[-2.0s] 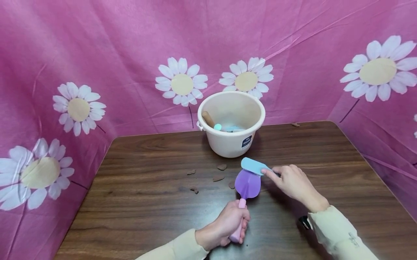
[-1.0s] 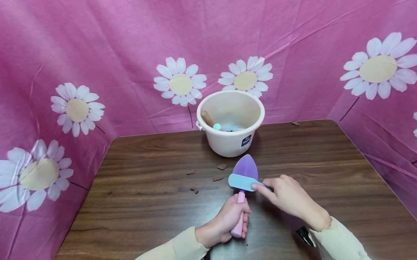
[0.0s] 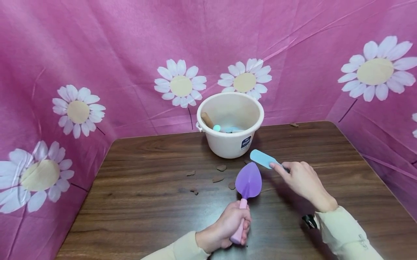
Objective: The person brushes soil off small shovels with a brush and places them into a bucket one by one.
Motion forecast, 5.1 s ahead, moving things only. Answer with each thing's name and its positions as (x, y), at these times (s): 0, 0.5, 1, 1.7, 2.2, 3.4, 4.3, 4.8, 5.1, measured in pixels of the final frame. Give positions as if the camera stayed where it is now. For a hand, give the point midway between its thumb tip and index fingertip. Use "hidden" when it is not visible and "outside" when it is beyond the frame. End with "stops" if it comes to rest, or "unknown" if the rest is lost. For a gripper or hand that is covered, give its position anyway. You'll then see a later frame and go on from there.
light blue scrub brush: (270, 162) (251, 187) (252, 186) (260, 171) (269, 158) (258, 176) (256, 177) (271, 163) (266, 170)
left hand: (255, 219) (253, 215) (253, 213) (254, 218) (251, 213) (254, 205) (250, 207) (253, 214) (253, 210)
right hand: (286, 173) (269, 194) (269, 193) (277, 179) (286, 168) (277, 185) (273, 186) (289, 173) (284, 179)

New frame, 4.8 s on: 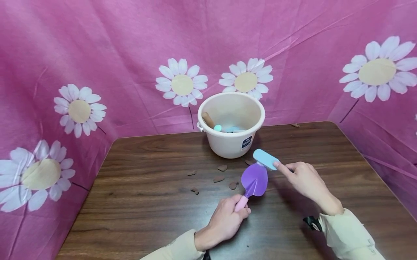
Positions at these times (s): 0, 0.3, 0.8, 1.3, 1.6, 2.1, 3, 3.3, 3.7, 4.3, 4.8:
purple shovel with pink handle: (248, 194) (245, 189) (242, 188) (243, 191) (244, 191) (243, 188) (246, 193) (243, 188) (238, 186) (239, 190) (239, 190)
light blue scrub brush: (272, 163) (267, 170) (263, 183) (270, 168) (271, 159) (249, 179) (271, 158) (265, 165) (256, 180) (262, 166) (267, 158)
left hand: (254, 214) (254, 210) (246, 213) (246, 215) (247, 216) (246, 212) (248, 217) (248, 212) (245, 210) (244, 214) (242, 216)
right hand: (290, 173) (285, 180) (281, 191) (287, 177) (288, 169) (266, 187) (286, 168) (283, 173) (276, 187) (277, 174) (283, 167)

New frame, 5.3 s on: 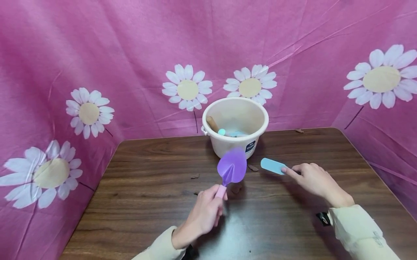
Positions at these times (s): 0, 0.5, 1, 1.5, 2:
purple shovel with pink handle: (225, 182) (208, 148) (219, 123) (235, 121) (237, 119)
light blue scrub brush: (280, 169) (281, 177) (277, 184) (272, 195) (266, 200)
left hand: (228, 204) (209, 164) (218, 132) (236, 128) (243, 129)
right hand: (295, 176) (296, 185) (292, 195) (285, 207) (279, 214)

